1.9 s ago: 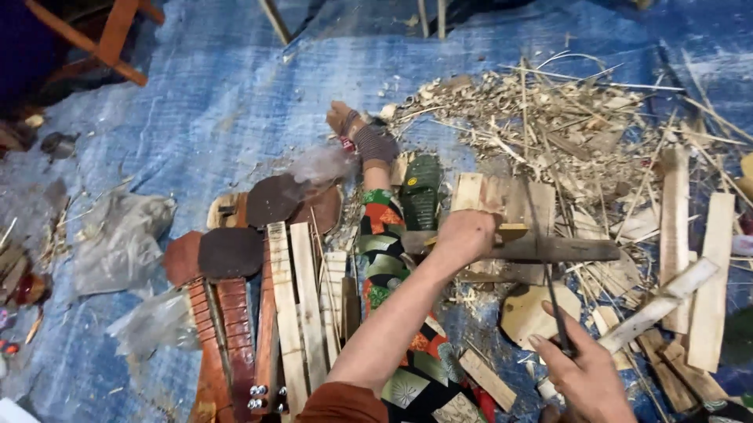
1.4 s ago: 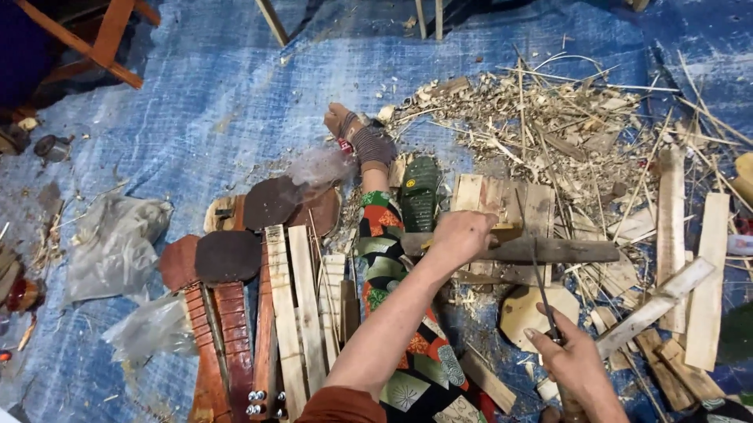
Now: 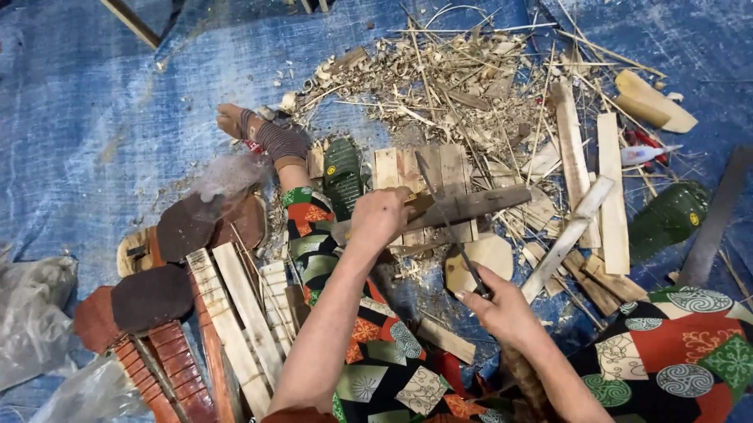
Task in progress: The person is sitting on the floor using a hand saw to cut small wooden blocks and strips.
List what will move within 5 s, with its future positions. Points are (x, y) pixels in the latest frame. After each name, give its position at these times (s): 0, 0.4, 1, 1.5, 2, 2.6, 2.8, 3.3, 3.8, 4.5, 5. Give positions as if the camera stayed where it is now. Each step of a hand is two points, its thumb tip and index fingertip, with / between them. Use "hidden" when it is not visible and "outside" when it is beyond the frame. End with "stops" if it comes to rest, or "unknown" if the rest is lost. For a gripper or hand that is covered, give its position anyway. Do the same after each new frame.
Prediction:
right hand: (465, 296)/(465, 267) (465, 293)/(463, 267) (464, 295)/(467, 264) (459, 311)/(464, 274) (465, 310)/(466, 269) (463, 305)/(467, 271) (463, 295)/(466, 264) (460, 296)/(465, 267) (453, 308)/(460, 282) (461, 299)/(464, 268) (461, 297)/(466, 266)

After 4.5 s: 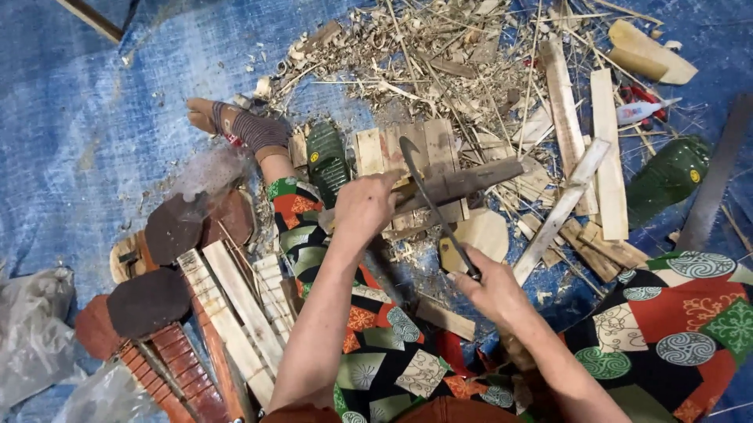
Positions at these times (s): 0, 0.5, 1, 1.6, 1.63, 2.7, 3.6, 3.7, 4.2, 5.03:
left hand: (394, 196)/(397, 180) (399, 196)/(398, 185) (392, 198)/(395, 191) (393, 194)/(391, 188) (392, 195)/(392, 187) (389, 198)/(388, 190) (389, 199)/(389, 185) (387, 199)/(387, 185) (390, 196)/(389, 187) (384, 199)/(380, 192)
right hand: (455, 279)/(457, 247) (454, 277)/(459, 245) (449, 284)/(454, 251) (451, 285)/(460, 251) (450, 284)/(458, 249) (449, 281)/(452, 248) (449, 282)/(445, 249) (453, 281)/(450, 252) (451, 277)/(450, 245) (448, 279)/(441, 252)

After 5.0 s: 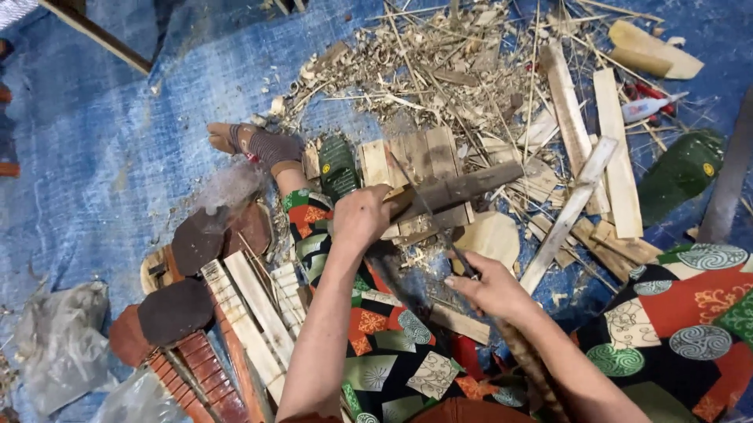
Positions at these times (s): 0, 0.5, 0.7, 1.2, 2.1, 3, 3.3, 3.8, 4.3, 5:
hooked machete with wooden handle: (456, 253) (454, 254) (453, 251) (452, 251) (454, 262) (528, 269) (523, 273) (517, 266) (516, 266) (492, 269)
yellow rounded wooden slab: (392, 199) (391, 200) (388, 197) (390, 198) (389, 197) (396, 245) (407, 241) (402, 244) (392, 201) (393, 194)
left hand: (390, 204)/(387, 198) (388, 205)/(388, 193) (386, 203)/(389, 193) (386, 206)/(386, 196) (384, 203)/(384, 193) (435, 272)/(425, 234) (430, 260)/(423, 217) (418, 246)/(415, 237) (387, 204)/(386, 191) (384, 198)/(382, 189)
right hand: (454, 283)/(447, 256) (450, 282)/(448, 256) (454, 282)/(450, 254) (452, 284)/(445, 261) (452, 299)/(452, 259) (511, 304)/(504, 271) (508, 303)/(505, 270) (505, 302)/(498, 269) (507, 305)/(501, 268) (491, 305)/(488, 270)

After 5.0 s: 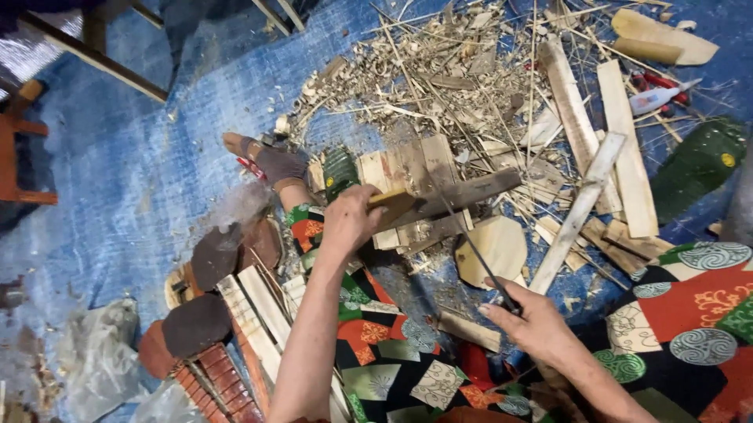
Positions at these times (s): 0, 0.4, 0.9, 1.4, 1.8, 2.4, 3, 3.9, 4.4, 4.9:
hooked machete with wooden handle: (491, 276) (456, 259) (454, 264) (450, 262) (452, 256) (454, 253) (455, 257) (457, 271) (453, 258) (452, 253)
left hand: (377, 209)/(375, 200) (387, 206)/(375, 198) (387, 213)/(379, 205) stops
right hand: (489, 313)/(487, 277) (451, 293)/(444, 253) (447, 294)/(439, 259) (448, 291)/(441, 262) (447, 284)/(441, 265) (446, 283)/(444, 261) (448, 284)/(452, 258) (452, 304)/(451, 267) (451, 287)/(446, 261) (445, 280)/(439, 262)

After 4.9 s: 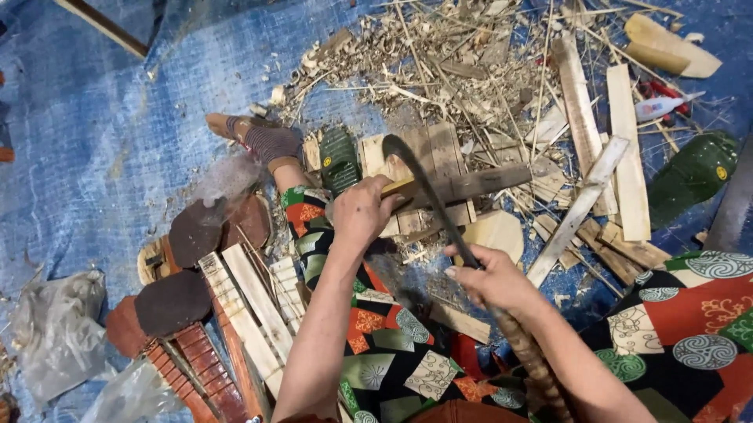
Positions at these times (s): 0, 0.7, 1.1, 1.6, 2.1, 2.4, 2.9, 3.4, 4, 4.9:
right hand: (453, 273)/(447, 254) (460, 276)/(455, 248) (457, 275)/(452, 256) (462, 289)/(455, 259) (460, 279)/(454, 255) (457, 275)/(456, 250) (461, 282)/(456, 255) stops

